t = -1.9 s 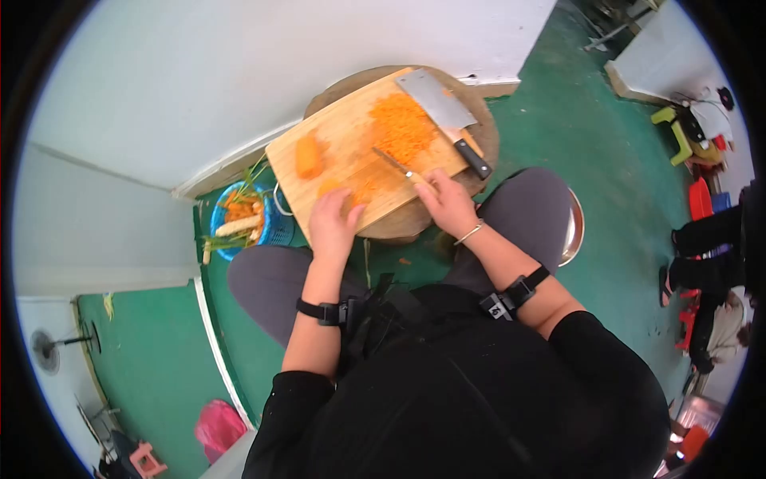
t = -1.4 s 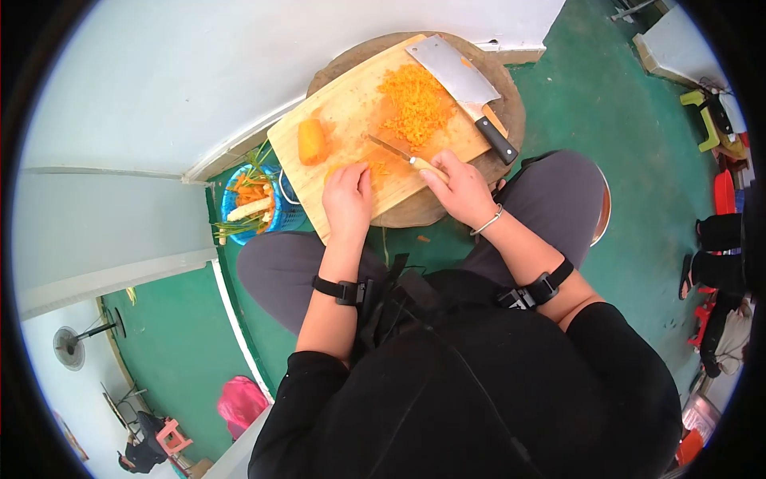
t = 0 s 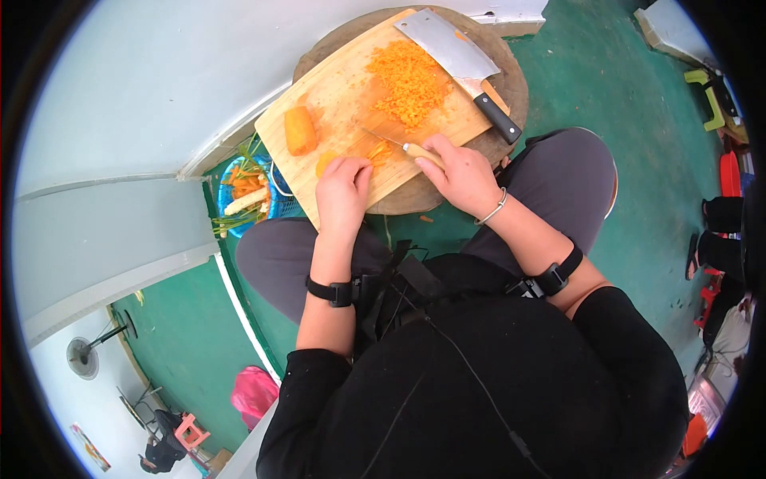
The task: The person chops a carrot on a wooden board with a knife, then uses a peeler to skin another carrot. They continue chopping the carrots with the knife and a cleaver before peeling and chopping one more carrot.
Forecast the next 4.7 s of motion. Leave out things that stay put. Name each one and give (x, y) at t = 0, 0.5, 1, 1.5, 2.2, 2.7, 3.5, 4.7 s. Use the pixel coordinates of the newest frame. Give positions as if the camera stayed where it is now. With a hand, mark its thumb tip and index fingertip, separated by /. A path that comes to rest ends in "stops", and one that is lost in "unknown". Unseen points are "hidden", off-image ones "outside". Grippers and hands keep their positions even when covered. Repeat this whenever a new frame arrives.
left hand: (368, 168)/(363, 165) (382, 166)/(381, 138) (382, 156)/(384, 147) (391, 159)/(382, 144) (387, 146)/(372, 139) stops
right hand: (419, 162)/(430, 151) (427, 155)/(436, 143) (423, 158)/(431, 150) (428, 152)/(434, 146) (426, 157)/(433, 140) (423, 161)/(426, 143) (429, 170)/(417, 149) (429, 170)/(415, 148)

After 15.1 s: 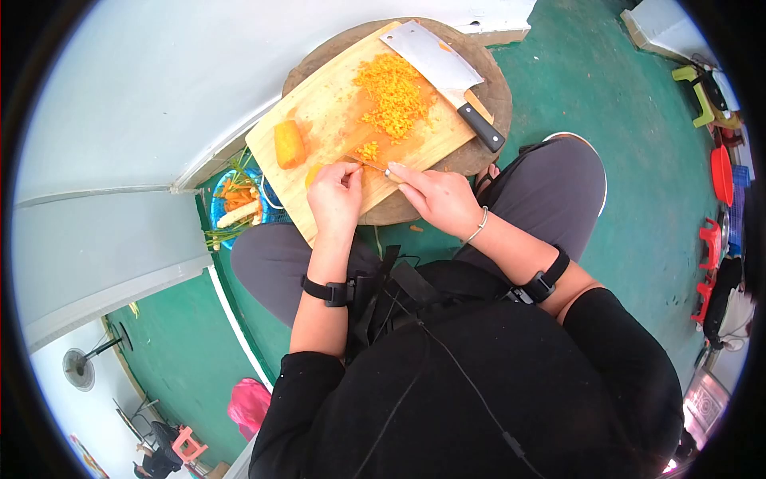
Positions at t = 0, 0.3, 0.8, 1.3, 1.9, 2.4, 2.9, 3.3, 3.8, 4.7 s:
wooden-handled peeler knife: (385, 171) (386, 171) (387, 172) (386, 173) (386, 176) (387, 177) (386, 180) (400, 157) stops
right hand: (402, 189)/(392, 167) (403, 190)/(392, 168) (405, 189)/(395, 168) (403, 190)/(394, 170) (406, 193)/(393, 171) (405, 194)/(394, 171) (407, 197)/(394, 175) (416, 178)/(408, 153) stops

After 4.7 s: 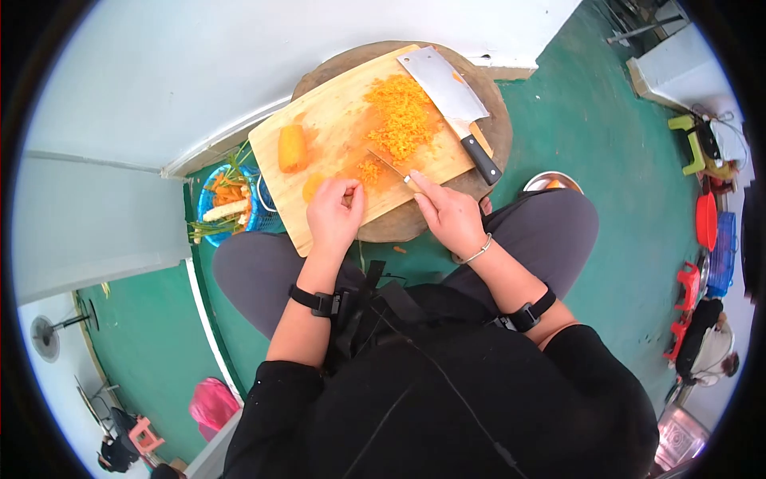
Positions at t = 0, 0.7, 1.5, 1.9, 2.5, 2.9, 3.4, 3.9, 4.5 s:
wooden-handled peeler knife: (405, 177) (397, 182) (394, 189) (394, 190) (396, 184) (395, 185) (400, 177) (400, 178) (405, 170)
bunch of thin carrot strips: (370, 171) (370, 171) (370, 171) (370, 171) (370, 171) (370, 171) (370, 171) (370, 171) (382, 142)
right hand: (418, 199)/(414, 173) (414, 202)/(406, 178) (408, 208)/(401, 184) (408, 208)/(402, 184) (412, 204)/(405, 180) (409, 204)/(403, 180) (413, 197)/(409, 173) (413, 197)/(409, 172) (417, 191)/(414, 169)

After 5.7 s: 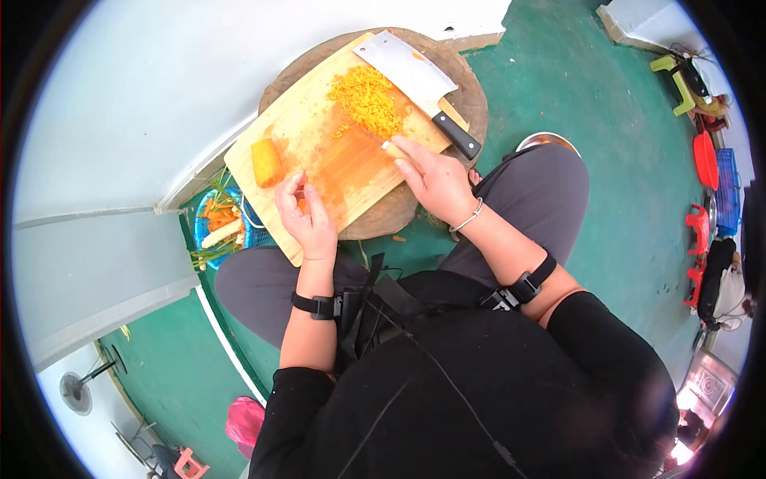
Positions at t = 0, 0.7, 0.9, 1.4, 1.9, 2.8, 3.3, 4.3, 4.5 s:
wooden-handled peeler knife: (383, 144) (387, 161) (402, 138) (403, 132) (422, 126) (384, 161) (380, 174) (386, 180) (384, 179)
flat carrot slice: (302, 201) (302, 201) (302, 201) (302, 201) (302, 201) (317, 193) (355, 171) stops
left hand: (307, 186)/(299, 172) (312, 185)/(314, 180) (315, 183)/(316, 177) (404, 158)/(398, 119) (359, 124)/(347, 104) (327, 196)/(315, 180) (363, 186)/(351, 174) (365, 185)/(358, 179) (364, 186)/(358, 179)
right hand: (401, 165)/(398, 139) (404, 176)/(406, 162) (419, 158)/(424, 141) (432, 155)/(423, 132) (442, 156)/(440, 133) (401, 176)/(397, 173) (399, 198)/(393, 169) (406, 201)/(390, 176) (403, 199)/(388, 176)

